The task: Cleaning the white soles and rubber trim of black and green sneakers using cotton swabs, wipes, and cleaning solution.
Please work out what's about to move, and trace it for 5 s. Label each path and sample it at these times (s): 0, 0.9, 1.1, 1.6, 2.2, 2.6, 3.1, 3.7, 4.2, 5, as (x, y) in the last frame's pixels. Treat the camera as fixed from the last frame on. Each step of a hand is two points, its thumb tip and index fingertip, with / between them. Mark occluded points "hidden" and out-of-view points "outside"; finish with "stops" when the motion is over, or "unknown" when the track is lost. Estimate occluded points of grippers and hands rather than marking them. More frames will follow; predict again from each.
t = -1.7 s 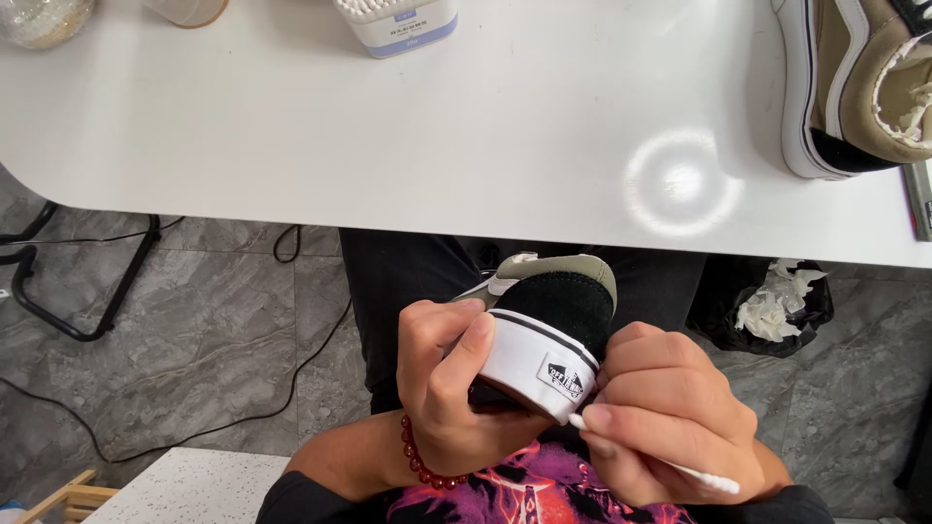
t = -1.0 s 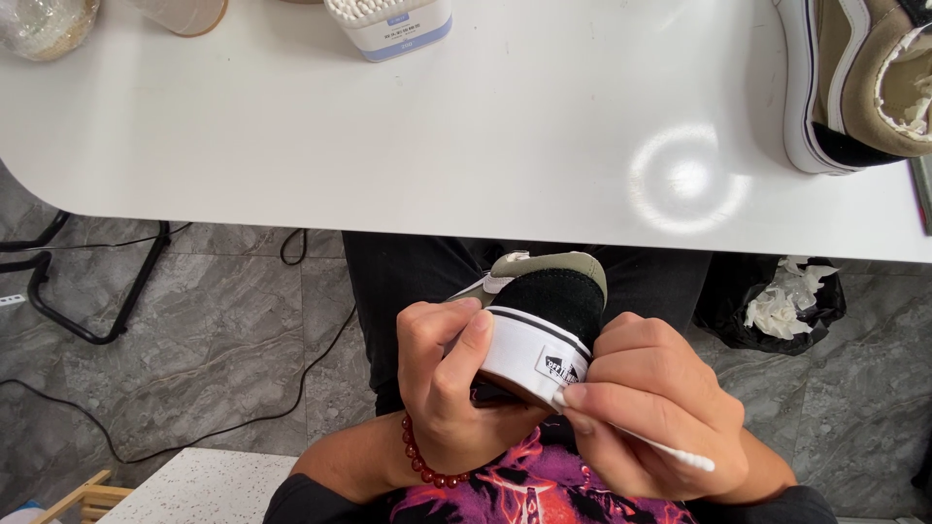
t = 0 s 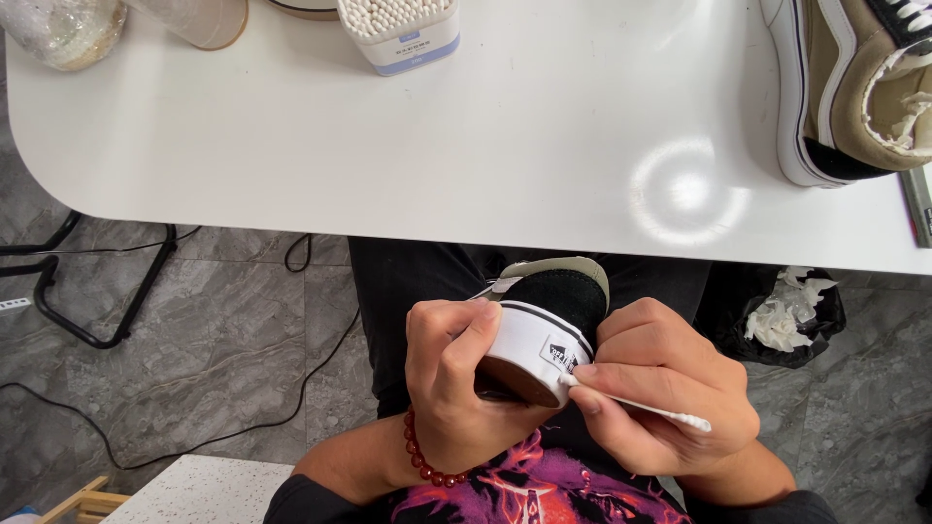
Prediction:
green and black sneaker: (542, 329) (526, 324) (529, 319) (529, 326) (518, 306) (531, 328) (530, 322) (534, 315) stops
white cotton swab: (635, 403) hidden hidden hidden (842, 197) (639, 429) (686, 419) (631, 438) stops
left hand: (579, 372)/(494, 313) (560, 377)/(481, 284) (561, 376)/(488, 282) (563, 381)/(485, 285) (569, 355)/(465, 275) (597, 373)/(463, 313) (586, 366)/(469, 308) (586, 369)/(474, 319) (574, 372)/(468, 327) (575, 369)/(475, 328)
right hand: (572, 380)/(584, 363) outside outside outside (741, 258)/(737, 258) (576, 408)/(585, 393) (628, 420)/(611, 392) (564, 396)/(575, 373) (568, 404)/(571, 380) (566, 409)/(568, 386)

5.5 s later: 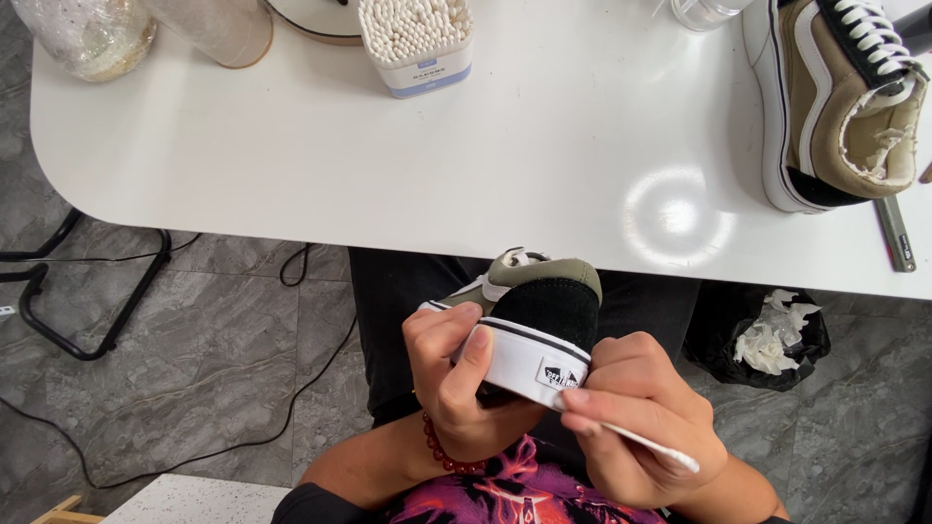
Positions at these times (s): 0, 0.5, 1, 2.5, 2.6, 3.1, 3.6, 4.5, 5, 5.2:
green and black sneaker: (527, 325) (469, 324) (463, 329) (469, 327) (470, 327) (432, 324) (389, 326) stops
white cotton swab: (628, 434) (622, 439) (610, 441) (605, 444) (607, 444) (644, 468) (638, 425) (626, 456) (632, 432) (627, 438)
left hand: (565, 373)/(483, 338) (511, 375)/(483, 367) (505, 382)/(479, 371) (510, 380)/(480, 373) (505, 379)/(481, 376) (496, 402)/(503, 393) (487, 424)/(511, 401) (492, 416)/(512, 401) (495, 418)/(511, 396) (496, 416)/(515, 393)
right hand: (567, 409)/(572, 387) (567, 424)/(581, 399) (556, 424)/(567, 405) (550, 420)/(566, 404) (549, 418)/(565, 406) (583, 433)/(609, 423) (581, 399)/(589, 387) (554, 432)/(580, 411) (569, 406)/(588, 389) (563, 412)/(582, 395)

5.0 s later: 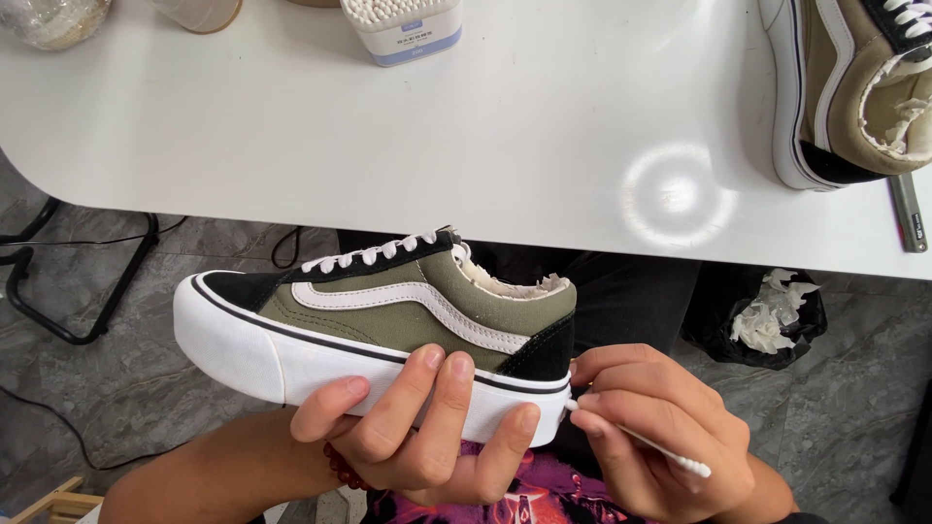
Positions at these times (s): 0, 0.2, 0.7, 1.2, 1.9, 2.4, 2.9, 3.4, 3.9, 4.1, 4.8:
green and black sneaker: (384, 327) (385, 325) (384, 323) (395, 315) (413, 311) (416, 309) (418, 331) (421, 324) (430, 336) (437, 331) (461, 283)
white cotton swab: (638, 437) (633, 443) (630, 429) (620, 432) (607, 447) (611, 423) (643, 465) (640, 499) (620, 506) (624, 482) (666, 364)
left hand: (494, 420)/(510, 400) (495, 418)/(515, 396) (499, 416)/(518, 390) (497, 404)/(510, 382) (509, 397)/(513, 387) (516, 402)/(513, 383) (480, 426)/(501, 457) (499, 414)/(505, 481) (490, 428)/(503, 479) (501, 431)/(481, 455) (530, 372)/(344, 289)
right hand: (572, 407)/(592, 391) (565, 413)/(585, 397) (572, 396)/(580, 381) (567, 400)/(581, 388) (552, 410)/(578, 399) (562, 391)/(583, 381) (588, 459)/(601, 434) (569, 478)/(585, 445) (558, 482)/(584, 450) (571, 446)/(586, 430) (647, 377)/(642, 368)

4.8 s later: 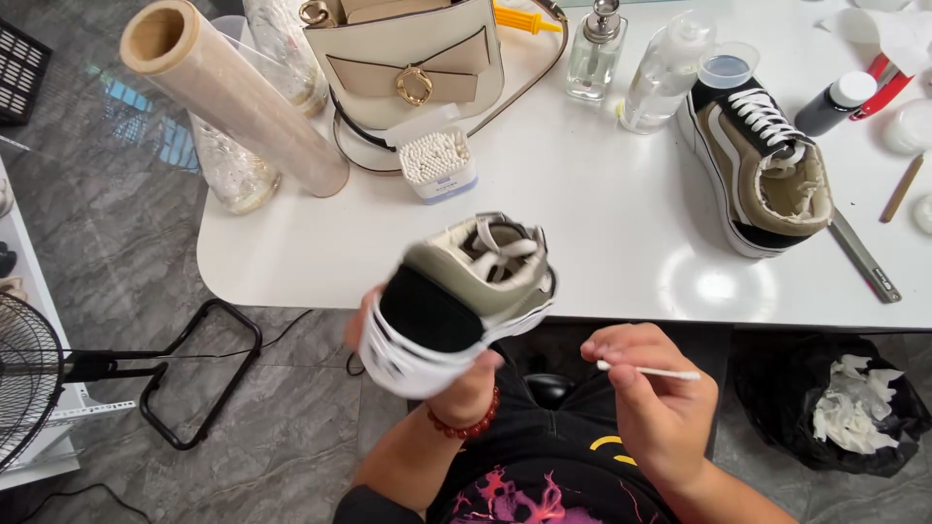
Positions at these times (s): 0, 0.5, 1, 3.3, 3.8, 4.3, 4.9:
green and black sneaker: (454, 303) (456, 238) (453, 234) (482, 215) stops
white cotton swab: (648, 371) (610, 338) (634, 311) (594, 191) stops
left hand: (497, 348)/(380, 301) (400, 255)/(378, 217) (399, 261)/(373, 216) unknown
right hand: (615, 371)/(610, 364) (581, 328)/(579, 320) (608, 297)/(602, 285) outside outside outside outside

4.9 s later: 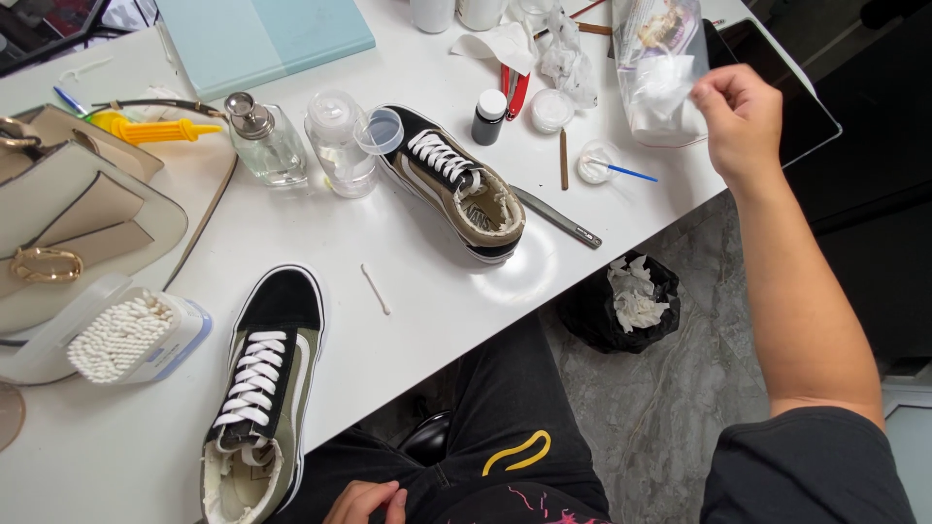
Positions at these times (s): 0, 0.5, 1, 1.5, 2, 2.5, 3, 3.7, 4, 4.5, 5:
white cotton wipe: (664, 84) (655, 148) (480, 367) (423, 418) (417, 418) (414, 444) (407, 454) (396, 421) (397, 436) (412, 422) (349, 108)
left hand: (400, 485)/(391, 482) (408, 487)/(400, 482) (464, 394)/(428, 318) (396, 422)/(392, 409) (405, 430)/(400, 414) (401, 445)/(397, 442) (384, 473)/(384, 461) (397, 448)/(380, 424) (403, 449)/(382, 437) (418, 428)/(390, 412) (418, 409)/(409, 410)
right hand: (687, 94)/(684, 99) (702, 143)/(694, 147) (532, 339)/(521, 346) (439, 426)/(435, 418) (437, 412)/(430, 407) (439, 417)/(432, 425) (434, 443)/(421, 437) (425, 438)/(408, 423) (423, 440)/(405, 406) (423, 432)/(413, 418) (363, 117)/(342, 100)

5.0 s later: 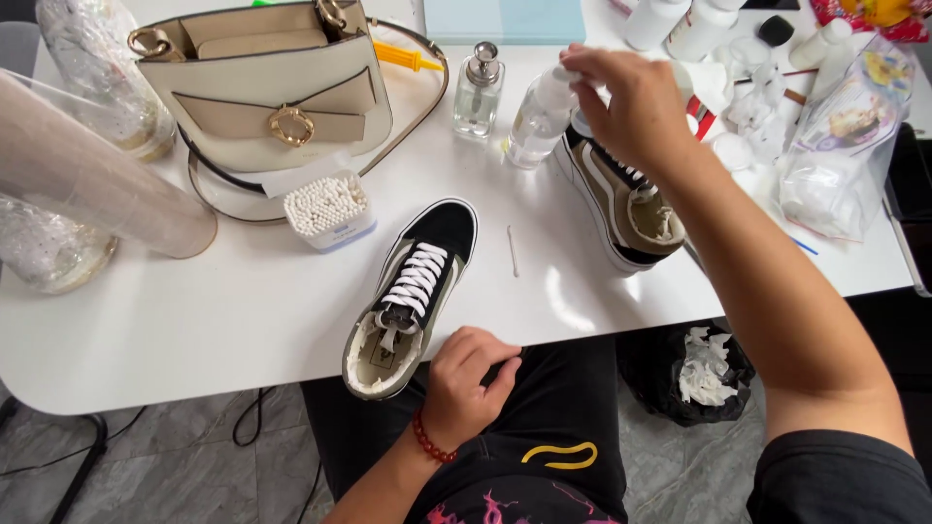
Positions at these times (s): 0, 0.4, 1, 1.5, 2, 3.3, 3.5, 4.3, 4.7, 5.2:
white cotton wipe: (569, 73) hidden hidden hidden hidden hidden hidden hidden (611, 66) (507, 305)
left hand: (516, 358)/(513, 353) (514, 367)/(511, 366) (501, 365)/(497, 360) (497, 363)/(492, 358) (486, 395)/(478, 391) (319, 334)/(318, 326) (332, 324)/(325, 309) (319, 327)/(313, 301) (334, 310)/(336, 291) (377, 247)/(396, 264)
right hand: (576, 86)/(568, 64) (580, 85)/(549, 57) (575, 66)/(545, 55) (565, 87)/(551, 91) (562, 76)/(546, 81) (567, 103)/(546, 77) (561, 103)/(544, 82) (558, 112)/(548, 80) (627, 57)/(620, 39) (512, 291)/(513, 274)

